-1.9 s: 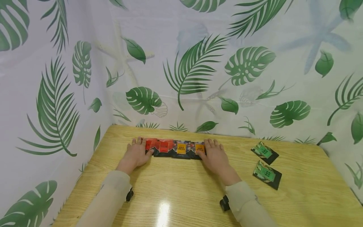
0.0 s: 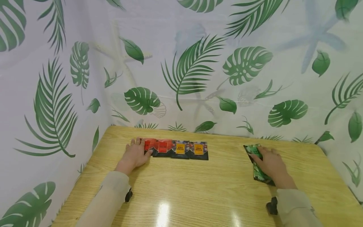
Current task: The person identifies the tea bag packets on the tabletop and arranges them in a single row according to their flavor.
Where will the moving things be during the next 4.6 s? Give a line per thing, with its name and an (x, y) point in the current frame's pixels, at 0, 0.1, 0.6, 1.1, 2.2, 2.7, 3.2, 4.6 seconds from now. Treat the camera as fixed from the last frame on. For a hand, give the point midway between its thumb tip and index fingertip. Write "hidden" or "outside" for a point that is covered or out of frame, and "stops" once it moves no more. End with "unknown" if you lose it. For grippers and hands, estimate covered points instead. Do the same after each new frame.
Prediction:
green-label tea packet: (255, 154) (254, 153) (241, 153) (228, 153) (218, 152) stops
right hand: (254, 147) (253, 148) (238, 147) (227, 147) (217, 146) (216, 146) (226, 143) (259, 166)

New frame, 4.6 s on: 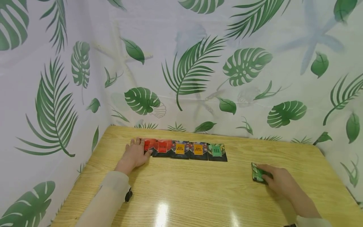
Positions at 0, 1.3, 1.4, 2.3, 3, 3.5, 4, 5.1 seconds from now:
green-label tea packet: (265, 174) (255, 169) (253, 168) (243, 160) (237, 155) (235, 154) stops
right hand: (258, 166) (253, 162) (251, 161) (243, 154) (239, 150) (236, 148) stops

